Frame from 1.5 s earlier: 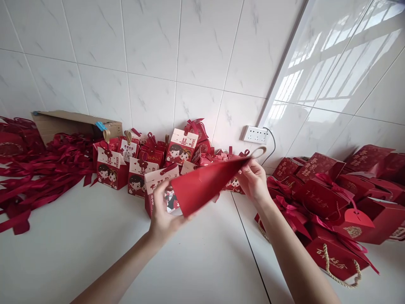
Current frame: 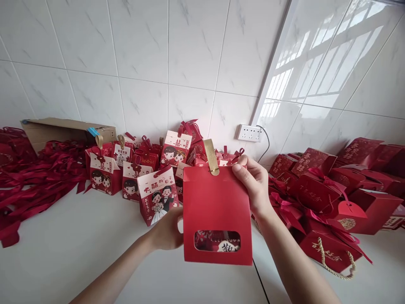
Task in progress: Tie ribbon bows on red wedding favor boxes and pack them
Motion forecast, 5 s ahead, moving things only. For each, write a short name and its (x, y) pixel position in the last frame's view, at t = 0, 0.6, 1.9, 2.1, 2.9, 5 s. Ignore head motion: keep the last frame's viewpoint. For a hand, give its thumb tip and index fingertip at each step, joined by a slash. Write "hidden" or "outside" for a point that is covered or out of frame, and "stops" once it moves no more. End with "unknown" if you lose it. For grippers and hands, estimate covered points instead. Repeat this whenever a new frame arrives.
red window favor box with gold loop: (217, 215) (215, 214) (215, 214) (219, 203) (198, 184) (211, 182)
left hand: (199, 233)/(206, 227) (196, 232)/(204, 229) (194, 232)/(198, 231) (196, 223)/(200, 214) (171, 188)/(172, 183) (194, 214)/(189, 221)
right hand: (233, 164)/(241, 177) (231, 176)/(223, 174) (229, 177)/(227, 162) (240, 164)/(239, 156) (224, 166)/(220, 167) (233, 162)/(225, 165)

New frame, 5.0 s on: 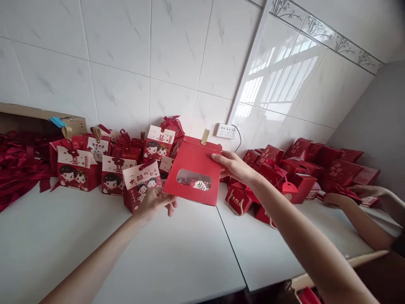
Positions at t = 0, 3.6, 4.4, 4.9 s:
cartoon couple favor box with red loop: (166, 168) (166, 168) (172, 180) (189, 200)
left hand: (181, 197)/(176, 204) (201, 226)/(197, 232) (189, 212)/(187, 219) (169, 194)/(165, 188)

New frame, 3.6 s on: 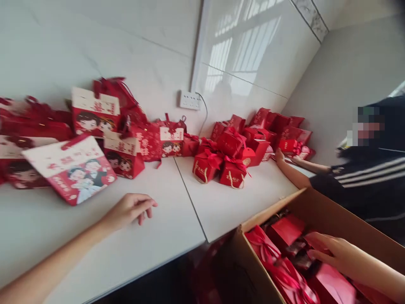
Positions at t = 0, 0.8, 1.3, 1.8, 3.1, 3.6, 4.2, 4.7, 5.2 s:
cartoon couple favor box with red loop: (124, 156) (133, 162) (151, 184) (132, 206) (130, 209) stops
left hand: (155, 202)/(155, 208) (142, 191)/(143, 199) (105, 175)/(96, 170) (111, 178)/(107, 176) (102, 176)/(112, 165) stops

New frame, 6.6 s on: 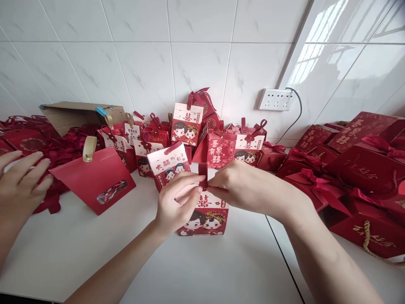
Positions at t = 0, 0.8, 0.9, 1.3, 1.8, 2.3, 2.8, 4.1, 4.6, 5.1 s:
cartoon couple favor box with red loop: (204, 214) (225, 159) (220, 153) (239, 194) (220, 188) (227, 169) (215, 168) (207, 177) (206, 173) (208, 169)
left hand: (198, 187)/(206, 180) (211, 193)/(201, 167) (213, 194)/(205, 171) (216, 213)/(200, 175) (232, 222)/(227, 191) (200, 182)/(229, 191) (200, 184)/(210, 192) (211, 201)/(196, 170) (214, 205)/(209, 185) (201, 207)/(209, 194)
right hand: (212, 187)/(226, 198) (277, 102)/(267, 116) (282, 101)/(267, 114) (260, 121)/(238, 133) (255, 119)/(250, 123) (258, 128)/(263, 112) (242, 141)/(241, 125) (235, 136)/(244, 132) (237, 130)/(248, 129) (245, 130)/(256, 121)

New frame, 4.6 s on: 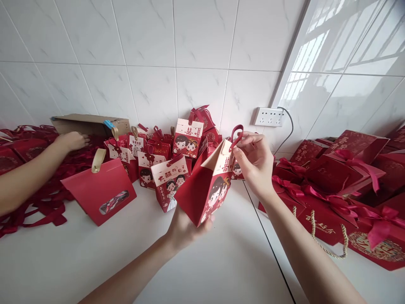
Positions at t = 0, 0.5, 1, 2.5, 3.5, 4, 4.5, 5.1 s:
cartoon couple favor box with red loop: (206, 186) (208, 181) (214, 192) (216, 184) (222, 191) (222, 189) (214, 185) (208, 177)
left hand: (214, 216)/(208, 196) (201, 218)/(208, 205) (211, 230)/(219, 212) (218, 223)/(224, 199) (223, 229)/(226, 197) (222, 228)/(228, 198) (211, 210)/(190, 179) (182, 178)/(204, 185)
right hand: (234, 148)/(243, 147) (240, 150)/(248, 143) (232, 154)/(241, 138) (235, 150)/(233, 143) (234, 152)/(234, 157) (252, 143)/(229, 151) (235, 155)/(223, 150) (230, 146)/(223, 152)

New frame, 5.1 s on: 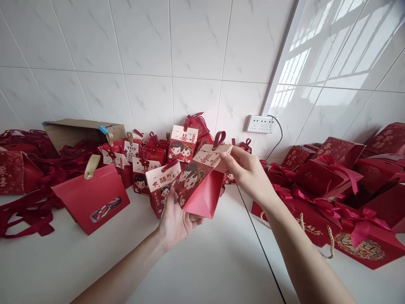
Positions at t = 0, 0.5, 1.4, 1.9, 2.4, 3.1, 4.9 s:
cartoon couple favor box with red loop: (202, 182) (206, 185) (203, 184) (192, 172) (196, 179) (225, 196) hidden
left hand: (176, 183)/(198, 190) (209, 213)/(196, 189) (198, 208)/(174, 182) (178, 184)/(185, 193) (180, 187)/(199, 194) (201, 206)/(212, 202) unknown
right hand: (221, 152)/(215, 158) (225, 155)/(222, 164) (216, 164)/(211, 165) (214, 158)/(216, 171) (202, 170)/(202, 168) (253, 225)/(239, 209) unknown

